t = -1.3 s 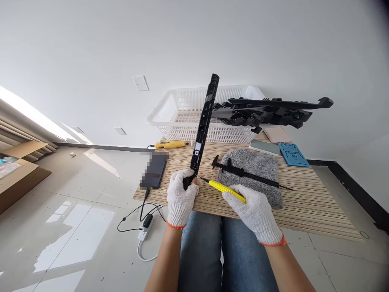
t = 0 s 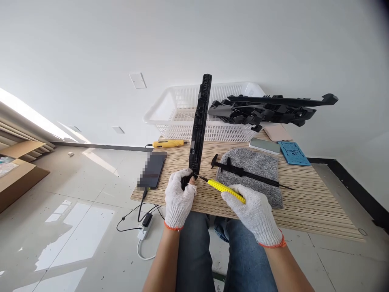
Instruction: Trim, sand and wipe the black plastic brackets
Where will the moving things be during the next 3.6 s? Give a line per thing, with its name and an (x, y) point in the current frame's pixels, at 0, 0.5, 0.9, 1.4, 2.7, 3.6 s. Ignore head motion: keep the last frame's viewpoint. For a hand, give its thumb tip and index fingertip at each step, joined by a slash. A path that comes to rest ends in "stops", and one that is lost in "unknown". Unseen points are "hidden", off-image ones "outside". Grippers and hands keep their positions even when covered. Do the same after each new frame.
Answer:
long black plastic bracket: (199, 129) (199, 129) (199, 127) (191, 130) stops
right hand: (223, 191)/(226, 196) (222, 191)/(225, 196) (220, 192)/(224, 194) (222, 192)/(224, 194) (217, 197)/(224, 191) (216, 197)/(224, 192)

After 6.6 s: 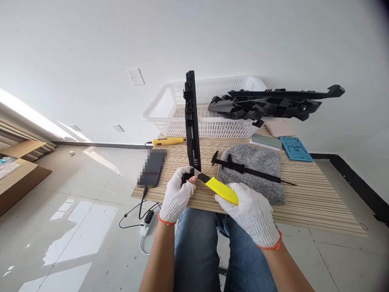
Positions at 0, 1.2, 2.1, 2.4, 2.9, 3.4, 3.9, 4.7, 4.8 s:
long black plastic bracket: (192, 126) (197, 127) (198, 130) (200, 131) (201, 132) (200, 132) stops
left hand: (196, 176)/(194, 173) (196, 179)/(193, 175) (201, 184)/(193, 176) (201, 184)/(192, 179) (203, 187)/(189, 182) (201, 185)/(189, 181) (202, 185)/(190, 181) (202, 185)/(191, 179) (204, 187)/(193, 179)

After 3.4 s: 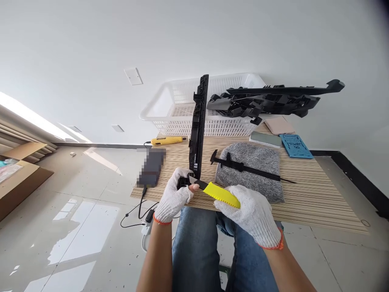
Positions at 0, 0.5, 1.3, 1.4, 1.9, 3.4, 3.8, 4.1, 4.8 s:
long black plastic bracket: (198, 131) (197, 130) (196, 129) (197, 128) (196, 130) (205, 131) stops
left hand: (199, 184)/(188, 180) (201, 184)/(188, 180) (201, 183)/(190, 178) (202, 186)/(192, 178) (204, 187)/(195, 176) (202, 185)/(196, 182) stops
right hand: (216, 201)/(226, 196) (214, 201)/(225, 194) (214, 199)/(225, 195) (214, 199)/(226, 195) (214, 198)/(227, 199) (222, 194)/(237, 203) (217, 199)/(228, 201) (215, 199)/(228, 201) (214, 202)/(228, 200)

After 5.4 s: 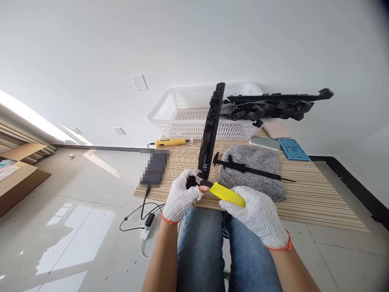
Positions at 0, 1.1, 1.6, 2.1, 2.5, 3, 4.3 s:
long black plastic bracket: (210, 135) (210, 135) (210, 136) (210, 134) (213, 134) (213, 134) (202, 131)

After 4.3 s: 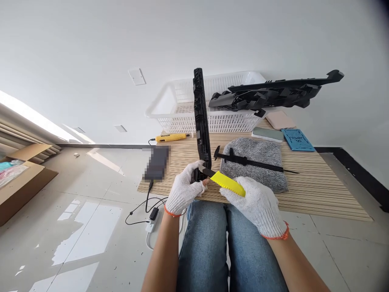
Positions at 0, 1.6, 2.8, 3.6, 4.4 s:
long black plastic bracket: (202, 124) (196, 118) (199, 124) (199, 126) (196, 124)
yellow utility knife: (224, 181) (236, 177) (256, 172) (237, 185) (240, 178)
left hand: (209, 181)/(204, 165) (211, 163)/(203, 156) (210, 159)/(203, 169) (178, 151)/(207, 162) (181, 152)/(209, 163)
right hand: (220, 189)/(237, 194) (239, 175)/(241, 196) (249, 184)/(241, 174) (235, 193)/(233, 192) (236, 184)/(236, 184)

